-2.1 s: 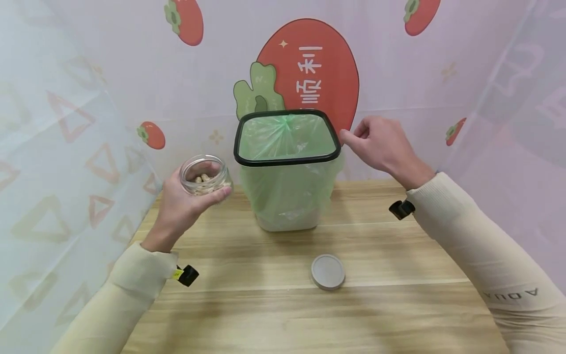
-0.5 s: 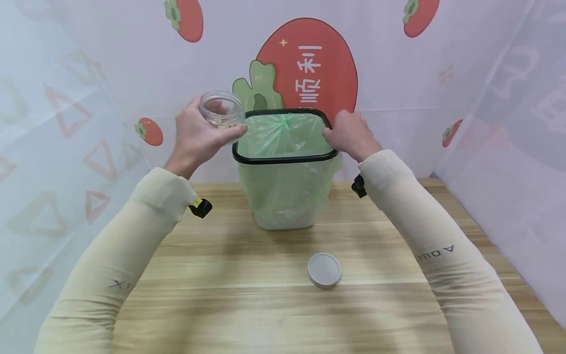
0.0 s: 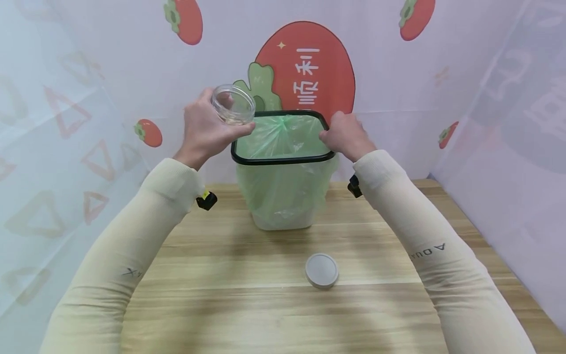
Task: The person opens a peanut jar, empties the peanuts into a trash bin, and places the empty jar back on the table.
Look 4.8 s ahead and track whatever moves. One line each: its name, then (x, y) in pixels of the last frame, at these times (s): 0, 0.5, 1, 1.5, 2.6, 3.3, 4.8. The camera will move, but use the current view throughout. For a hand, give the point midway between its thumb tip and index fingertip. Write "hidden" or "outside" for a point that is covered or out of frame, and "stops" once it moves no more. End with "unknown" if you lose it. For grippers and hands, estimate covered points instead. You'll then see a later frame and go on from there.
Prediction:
clear round jar: (233, 105) (239, 106) (243, 103) (245, 105) (248, 107) (255, 107) (260, 113)
peanuts: (232, 118) (237, 118) (240, 116) (243, 118) (252, 119) (259, 124) hidden
left hand: (237, 108) (241, 109) (240, 104) (240, 106) (241, 100) (250, 92) (260, 94)

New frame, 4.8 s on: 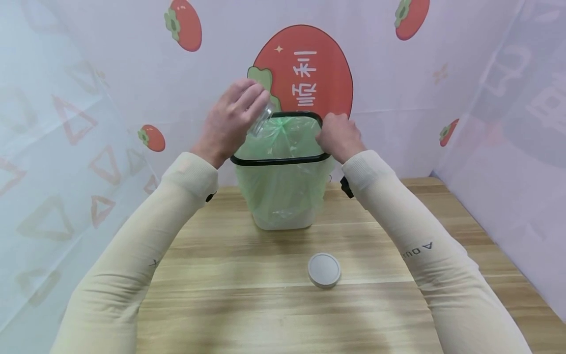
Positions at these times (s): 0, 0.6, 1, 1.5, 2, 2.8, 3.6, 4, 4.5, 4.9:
clear round jar: (257, 115) (261, 114) (262, 117) (263, 117) (265, 120) (268, 124) (267, 120) (265, 117) (255, 117) (240, 124)
left hand: (257, 96) (260, 96) (261, 103) (262, 106) (266, 109) (268, 116) (265, 109) (261, 112) (254, 118) (249, 128)

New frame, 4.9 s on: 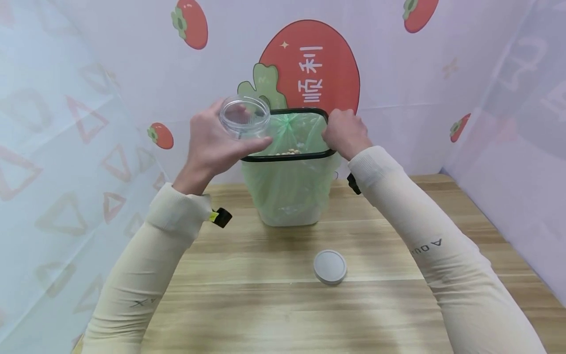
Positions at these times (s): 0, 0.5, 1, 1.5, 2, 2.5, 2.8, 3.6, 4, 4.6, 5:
clear round jar: (245, 120) (236, 150) (242, 178) (254, 199) (264, 211) (270, 218) (271, 220) (280, 235) (285, 239) (290, 242) (291, 242)
left hand: (254, 125) (248, 152) (252, 184) (263, 205) (271, 216) (276, 223) (276, 225) (284, 239) (288, 244) (292, 246) (293, 246)

